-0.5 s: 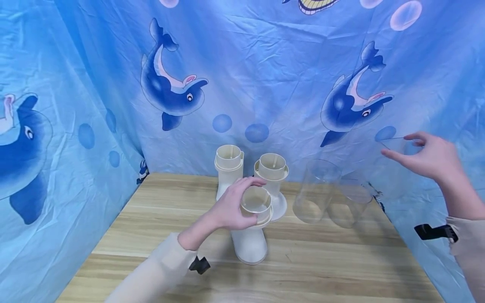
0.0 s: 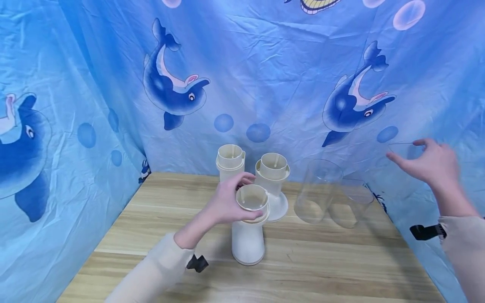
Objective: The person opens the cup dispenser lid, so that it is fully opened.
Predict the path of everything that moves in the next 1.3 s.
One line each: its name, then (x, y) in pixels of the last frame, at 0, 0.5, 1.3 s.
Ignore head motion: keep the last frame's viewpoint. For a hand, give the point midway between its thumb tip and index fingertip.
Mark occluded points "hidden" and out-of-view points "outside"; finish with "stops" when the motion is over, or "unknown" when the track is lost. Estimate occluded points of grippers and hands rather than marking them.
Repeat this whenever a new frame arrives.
cream plastic cup dispenser base: (249, 225) (224, 204) (193, 178)
clear plastic dispenser lid: (386, 178) (386, 191) (382, 204)
left hand: (254, 198) (220, 172) (185, 152)
right hand: (408, 148) (402, 164) (388, 181)

